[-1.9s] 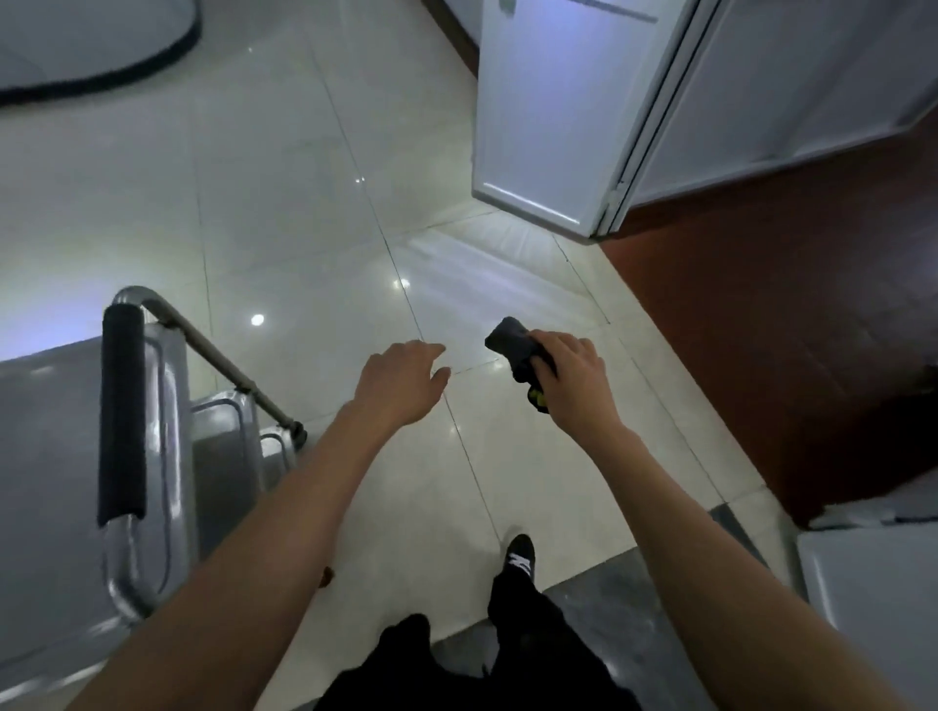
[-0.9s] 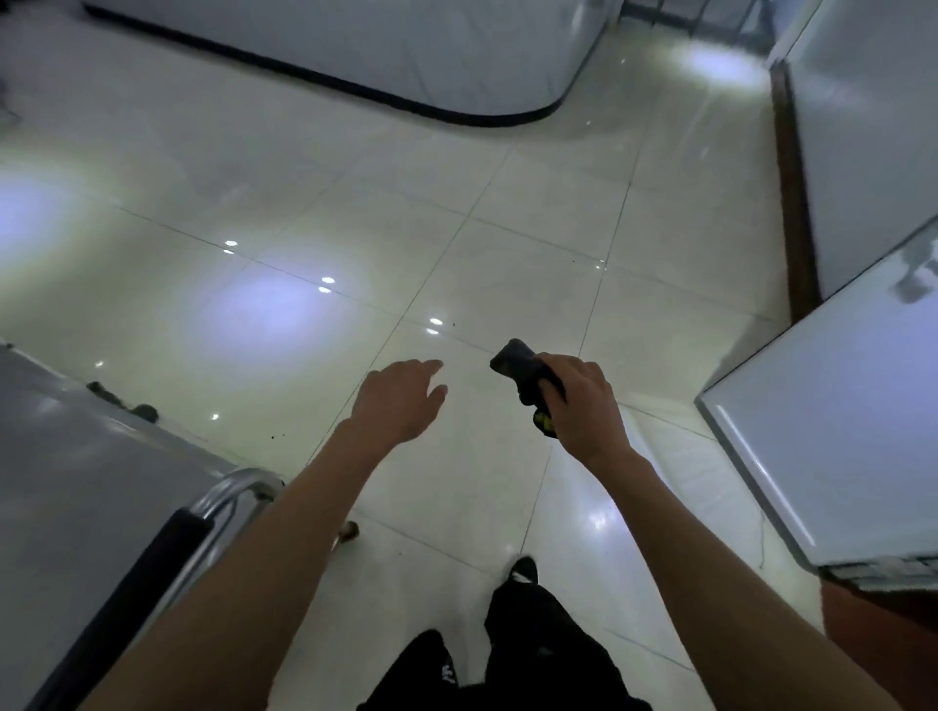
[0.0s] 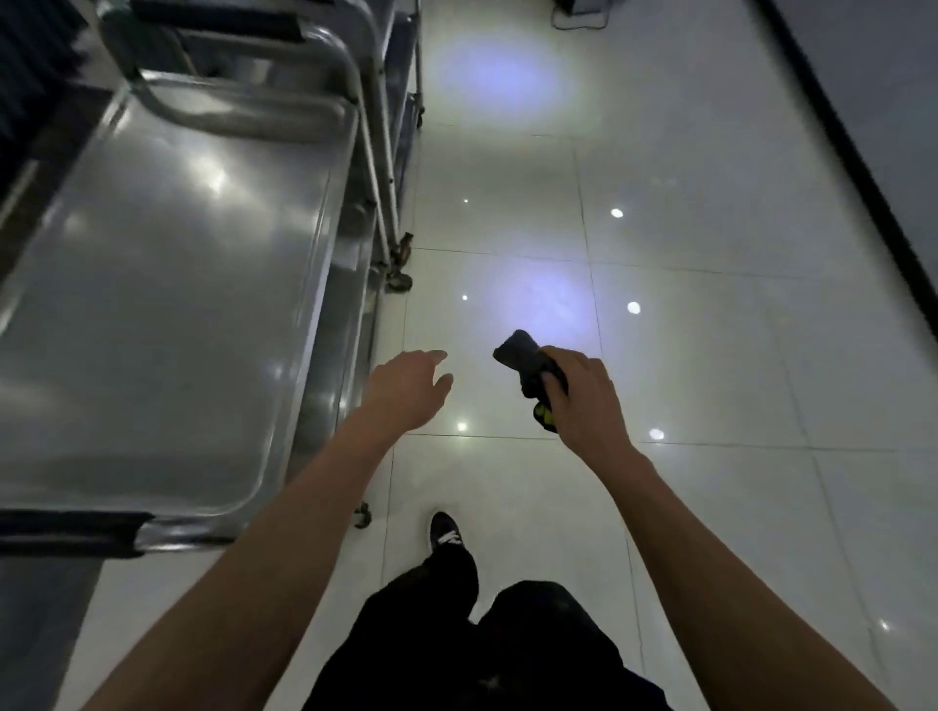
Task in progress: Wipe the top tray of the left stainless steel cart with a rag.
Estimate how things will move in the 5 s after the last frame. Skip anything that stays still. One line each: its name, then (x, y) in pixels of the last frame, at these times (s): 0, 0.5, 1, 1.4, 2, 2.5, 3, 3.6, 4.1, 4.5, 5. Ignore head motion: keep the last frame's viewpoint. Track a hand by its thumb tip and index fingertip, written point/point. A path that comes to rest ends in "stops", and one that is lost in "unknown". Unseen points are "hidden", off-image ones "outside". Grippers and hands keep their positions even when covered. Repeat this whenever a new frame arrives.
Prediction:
dark rag with yellow marking: (531, 371) (459, 294) (447, 315) (431, 367) (352, 407) (316, 421) (316, 428) (316, 443) (308, 482) (305, 488) (309, 444)
left hand: (448, 372)/(441, 348) (401, 346)/(387, 335) (428, 410)/(407, 408) (430, 448)/(406, 448) (359, 456)/(339, 456) (327, 465)/(324, 462) (332, 468)/(328, 467) (354, 496)/(340, 493) (353, 499)/(342, 496) (351, 498)/(341, 496) (332, 474)/(329, 480)
right hand: (558, 378)/(544, 386) (486, 292)/(473, 301) (463, 302)/(458, 315) (440, 354)/(437, 366) (359, 398)/(342, 400) (326, 411)/(309, 411) (323, 435)/(305, 438) (327, 448)/(302, 456) (316, 484)/(298, 498) (313, 488)/(298, 505) (318, 449)/(298, 458)

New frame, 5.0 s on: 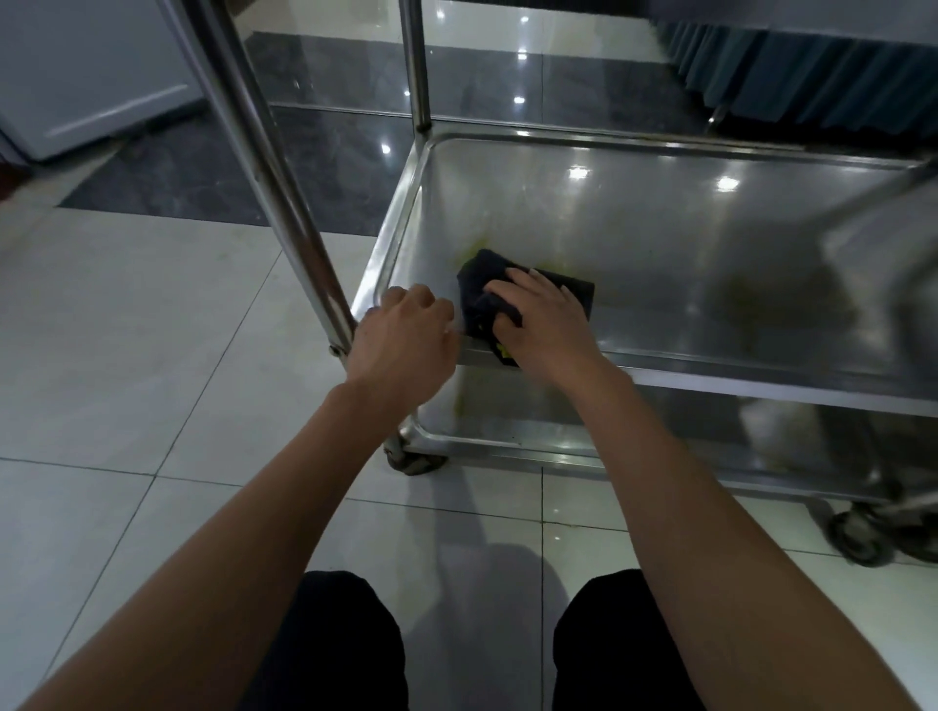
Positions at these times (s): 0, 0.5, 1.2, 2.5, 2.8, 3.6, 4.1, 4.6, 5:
dark rag with yellow marking: (510, 299) (676, 306) (599, 294) (574, 266) (721, 295) (648, 271) (464, 238) (457, 234) (580, 253)
left hand: (448, 321)/(441, 327) (495, 326)/(481, 339) (471, 318)/(459, 325) (481, 312)/(474, 284) (506, 325)/(507, 308) (503, 317)/(466, 290) (491, 317)/(434, 315) (485, 319)/(440, 282) (499, 316)/(479, 287)
right hand: (501, 313)/(486, 285) (668, 322)/(661, 290) (589, 300)/(575, 272) (562, 278)/(549, 248) (711, 308)/(702, 277) (633, 280)/(621, 251) (454, 242)/(432, 223) (448, 239)/(426, 223) (569, 260)/(553, 238)

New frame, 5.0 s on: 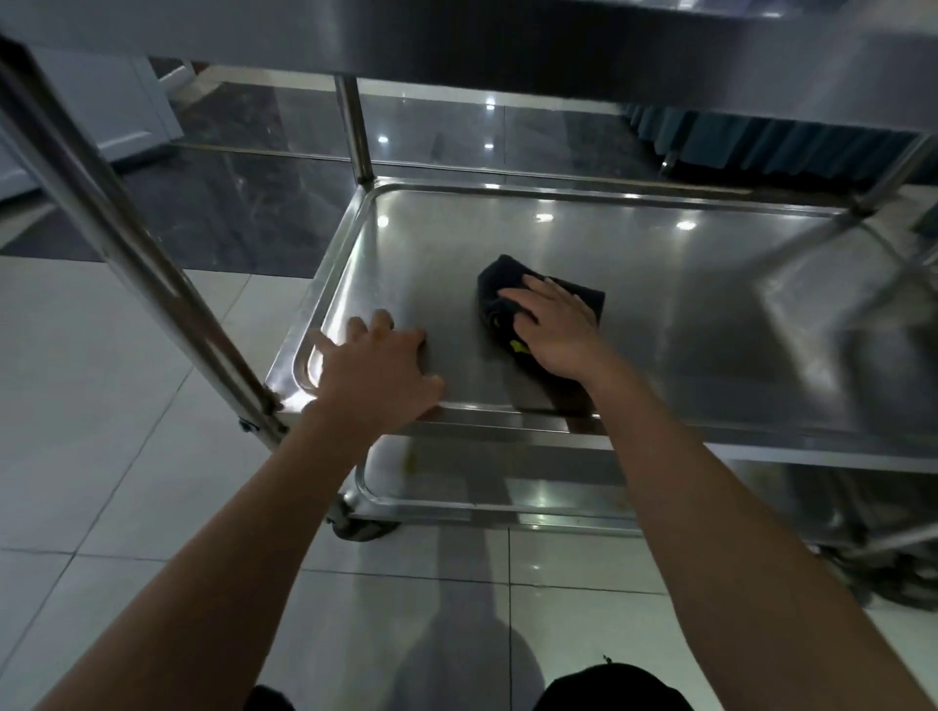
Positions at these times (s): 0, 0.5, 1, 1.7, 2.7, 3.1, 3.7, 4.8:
dark rag with yellow marking: (528, 305) (670, 334) (644, 369) (653, 372) (900, 392) outside (690, 340) (913, 359)
left hand: (439, 378)/(421, 344) (518, 383)/(507, 359) (513, 391)/(498, 376) (612, 390)/(606, 363) (731, 407)/(715, 399) (724, 406)/(710, 386) (732, 404)/(694, 405) (786, 388)/(759, 382)
right hand: (516, 312)/(501, 290) (659, 341)/(648, 314) (640, 380)/(624, 348) (645, 376)/(626, 345) (909, 406)/(869, 376) outside (688, 354)/(653, 327) (918, 368)/(882, 337)

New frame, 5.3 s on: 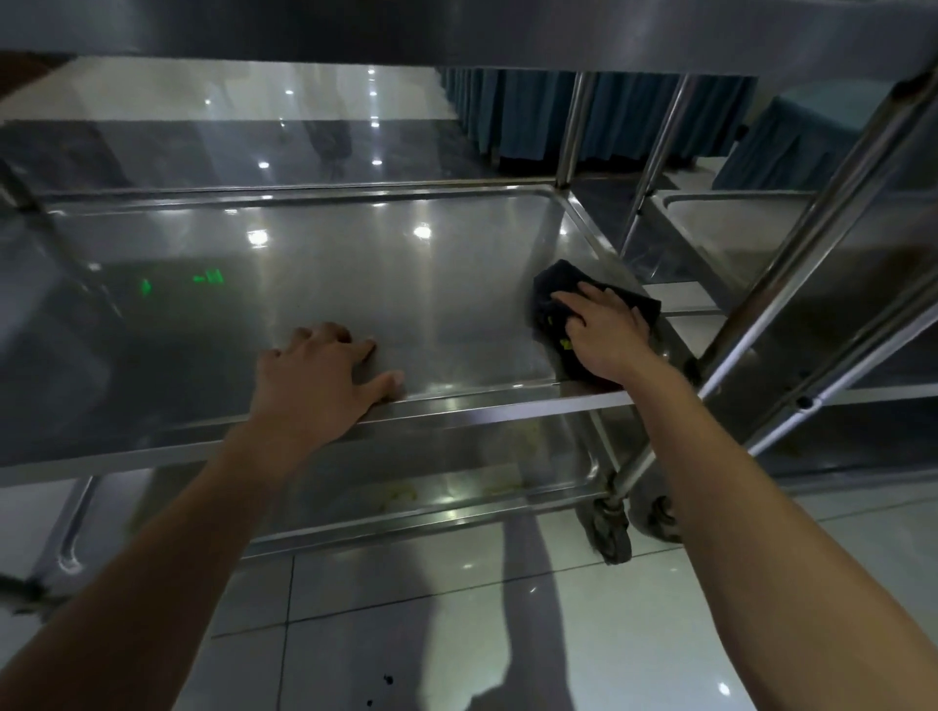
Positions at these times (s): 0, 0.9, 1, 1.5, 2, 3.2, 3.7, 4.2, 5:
dark rag with yellow marking: (583, 309) (341, 310) (360, 306) (536, 285) (564, 279) (576, 270) (622, 346) (550, 400) (429, 426)
left hand: (402, 371)/(372, 353) (365, 388)/(310, 354) (361, 379)/(310, 363) (356, 355)/(313, 369) (357, 364)/(314, 374) (372, 374)/(335, 383) (371, 378)/(333, 383) (371, 388)/(333, 381) (339, 451)/(342, 427)
right hand: (574, 319)/(557, 292) (332, 313)/(308, 299) (351, 312)/(327, 296) (527, 290)/(511, 273) (552, 288)/(537, 265) (568, 275)/(557, 257) (613, 354)/(600, 322) (540, 411)/(535, 376) (434, 451)/(419, 418)

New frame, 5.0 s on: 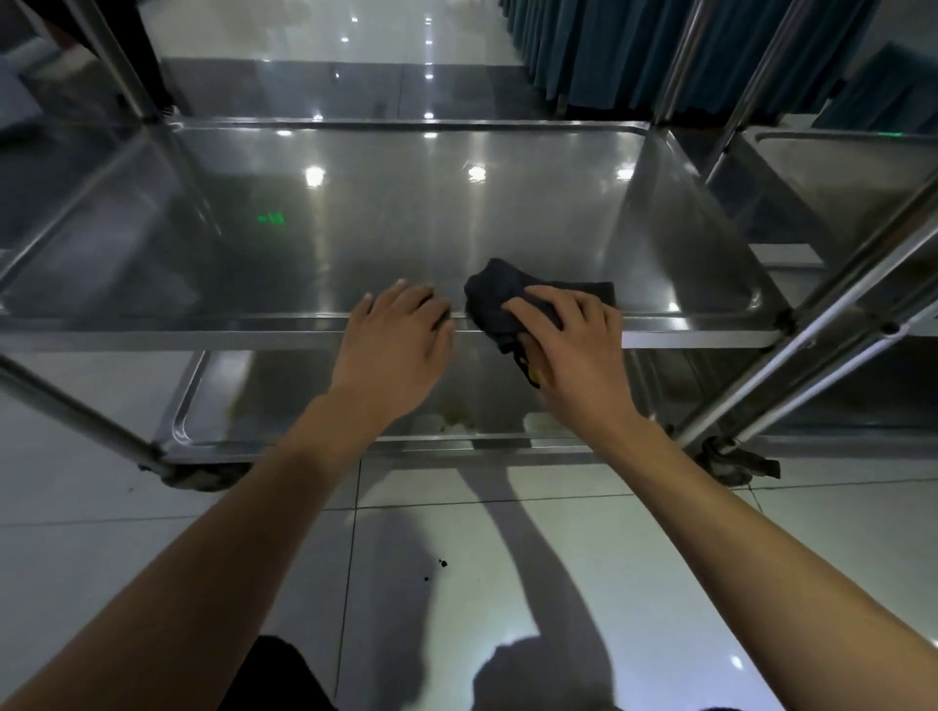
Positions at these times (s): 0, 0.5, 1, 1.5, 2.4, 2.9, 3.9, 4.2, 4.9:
dark rag with yellow marking: (525, 309) (497, 423) (430, 420) (368, 400) (248, 416) (212, 411) (337, 404) (370, 402) (439, 402)
left hand: (445, 323)/(442, 309) (413, 414)/(416, 387) (349, 494)/(348, 466) (240, 470)/(243, 451) (187, 470)/(194, 460) (188, 468)/(195, 458) (272, 467)/(271, 447) (283, 470)/(274, 447) (260, 454)/(262, 446)
right hand: (528, 332)/(516, 302) (517, 442)/(494, 415) (451, 421)/(431, 405) (380, 397)/(365, 380) (231, 430)/(229, 407) (202, 426)/(183, 413) (328, 418)/(316, 398) (361, 416)/(349, 396) (428, 413)/(427, 389)

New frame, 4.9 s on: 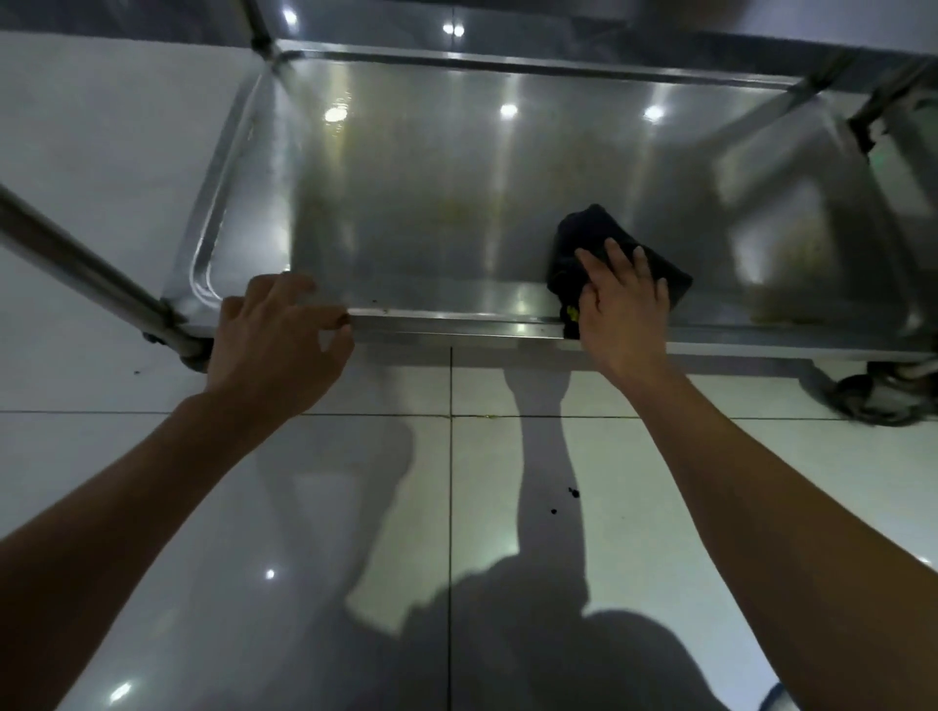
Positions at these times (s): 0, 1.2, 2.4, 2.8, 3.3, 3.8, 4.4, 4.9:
dark rag with yellow marking: (607, 270) (292, 266) (565, 259) (395, 224) (266, 202) (389, 204) (632, 226) (505, 201)
left hand: (341, 328)/(339, 318) (246, 326)/(246, 316) (322, 283)/(313, 294) (285, 281)/(282, 296) (266, 287)/(285, 288) (313, 280)/(310, 293) (438, 271)/(431, 251) (306, 257)/(303, 254)
right hand: (590, 285)/(584, 249) (282, 289)/(254, 261) (551, 277)/(533, 245) (378, 243)/(359, 214) (254, 221)/(222, 204) (380, 220)/(355, 200) (616, 238)/(601, 213) (482, 215)/(470, 191)

